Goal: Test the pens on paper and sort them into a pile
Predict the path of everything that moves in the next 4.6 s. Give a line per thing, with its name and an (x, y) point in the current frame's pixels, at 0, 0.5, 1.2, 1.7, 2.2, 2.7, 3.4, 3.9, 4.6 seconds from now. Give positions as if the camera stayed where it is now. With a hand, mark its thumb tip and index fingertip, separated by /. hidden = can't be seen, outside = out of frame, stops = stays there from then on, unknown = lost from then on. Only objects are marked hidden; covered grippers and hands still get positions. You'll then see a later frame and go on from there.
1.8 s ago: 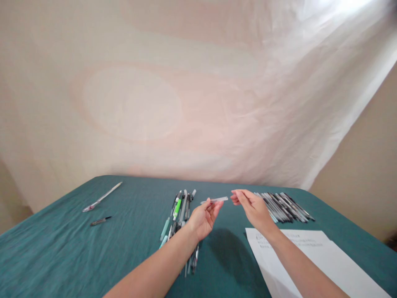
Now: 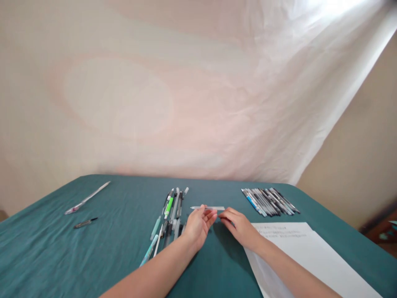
right hand: (223, 219)/(218, 220) (231, 215)/(229, 213) (231, 216)/(229, 213) (231, 216)/(229, 213) (231, 216)/(229, 213) (231, 217)/(229, 216) (231, 216)/(230, 223) (233, 216)/(231, 223) (234, 217)/(231, 217)

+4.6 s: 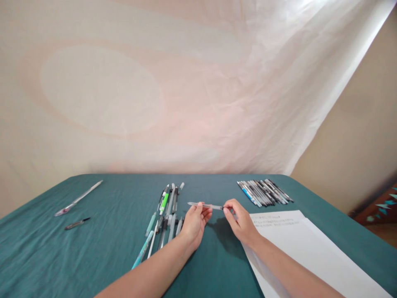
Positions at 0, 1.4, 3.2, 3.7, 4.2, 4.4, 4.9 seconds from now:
translucent gray pen with black end: (207, 205) (207, 206) (208, 206) (209, 207) (221, 213) (239, 241) (278, 224)
left hand: (202, 204)/(203, 204) (203, 204)/(204, 204) (204, 204)/(206, 204) (205, 204)/(207, 204) (218, 207)/(221, 209) (238, 223)/(240, 232) (257, 268)/(262, 250)

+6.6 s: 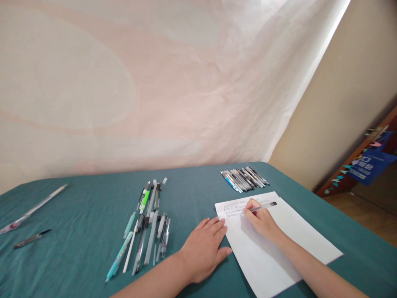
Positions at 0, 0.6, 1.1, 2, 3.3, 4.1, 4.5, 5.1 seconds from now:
translucent gray pen with black end: (261, 207) (261, 206) (242, 213) (209, 223) (220, 207) (216, 213) (214, 216) (213, 219)
clear pen cap: (164, 180) (164, 180) (164, 180) (177, 187) (194, 216) (197, 222) (197, 223) (196, 226)
left hand: (232, 251)/(231, 229) (232, 252)/(231, 230) (186, 195)/(187, 193) (178, 182)/(181, 182) (190, 217)/(192, 220) (195, 220)/(195, 221) (194, 223)/(194, 225) (194, 225)/(193, 228)
right hand: (246, 210)/(248, 214) (246, 207)/(248, 212) (235, 208)/(227, 210) (207, 224)/(203, 222) (222, 205)/(219, 206) (218, 211)/(214, 212) (217, 213)/(213, 215) (216, 214)/(212, 217)

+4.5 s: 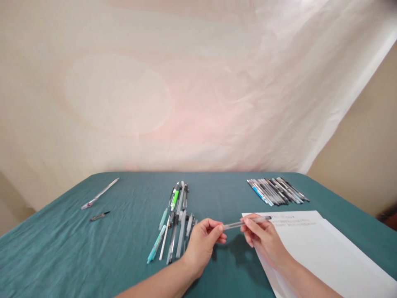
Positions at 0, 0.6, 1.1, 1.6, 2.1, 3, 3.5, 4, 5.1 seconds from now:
translucent gray pen with black end: (246, 223) (246, 224) (239, 216) (238, 213) (252, 188) stops
clear pen cap: (226, 227) (225, 229) (220, 221) (220, 211) (246, 181) hidden hidden hidden hidden
clear pen barrel: (193, 237) (193, 237) (193, 237) (193, 237) (193, 237) (193, 237) (192, 233) (196, 232) (217, 214)
left hand: (224, 226)/(223, 229) (223, 228)/(222, 231) (218, 221)/(217, 222) (215, 220)/(213, 212) (217, 223)/(218, 220) (200, 209)/(205, 207) (185, 222)/(188, 222) (189, 227)/(192, 223) (206, 201)/(203, 195)
right hand: (246, 221)/(242, 222) (246, 222)/(241, 224) (253, 210)/(249, 213) (258, 218)/(255, 222) (261, 194)/(261, 194) (217, 221)/(215, 222) (189, 257)/(182, 251) (193, 258)/(189, 250) (217, 222)/(212, 217)

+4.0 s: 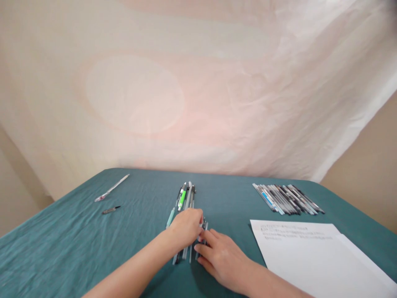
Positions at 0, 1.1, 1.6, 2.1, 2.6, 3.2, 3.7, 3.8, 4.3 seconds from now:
clear pen barrel: (203, 233) (227, 216) (231, 218) (233, 216) (229, 218) (228, 221) (232, 217) stops
black ink refill: hidden (222, 212) (223, 222) (220, 210) (218, 198) (217, 195) (226, 200) stops
left hand: (197, 228)/(200, 224) (214, 203)/(212, 196) (226, 206)/(224, 200) (225, 210)/(225, 205) (221, 192)/(223, 193) (218, 183)/(219, 184) (228, 192)/(227, 192) (229, 193)/(227, 193) (218, 180)/(213, 182)
right hand: (201, 259)/(197, 251) (226, 225)/(221, 220) (232, 214)/(232, 213) (233, 214)/(234, 208) (230, 219)/(229, 211) (225, 216)/(223, 214) (230, 209)/(227, 208) stops

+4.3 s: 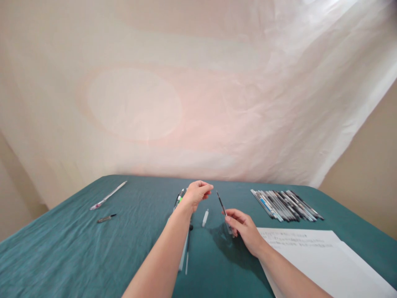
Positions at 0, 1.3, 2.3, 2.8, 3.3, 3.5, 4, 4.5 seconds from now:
translucent white pen tip section: (205, 218) (205, 218) (205, 218) (205, 218) (210, 197) (208, 185) (209, 185) (213, 187)
left hand: (215, 187)/(210, 189) (215, 189)/(215, 191) (221, 195)/(219, 199) (213, 212)/(208, 210) (212, 199)/(210, 192) (209, 185)/(207, 181) (210, 183)/(207, 180) (216, 186)/(213, 183)

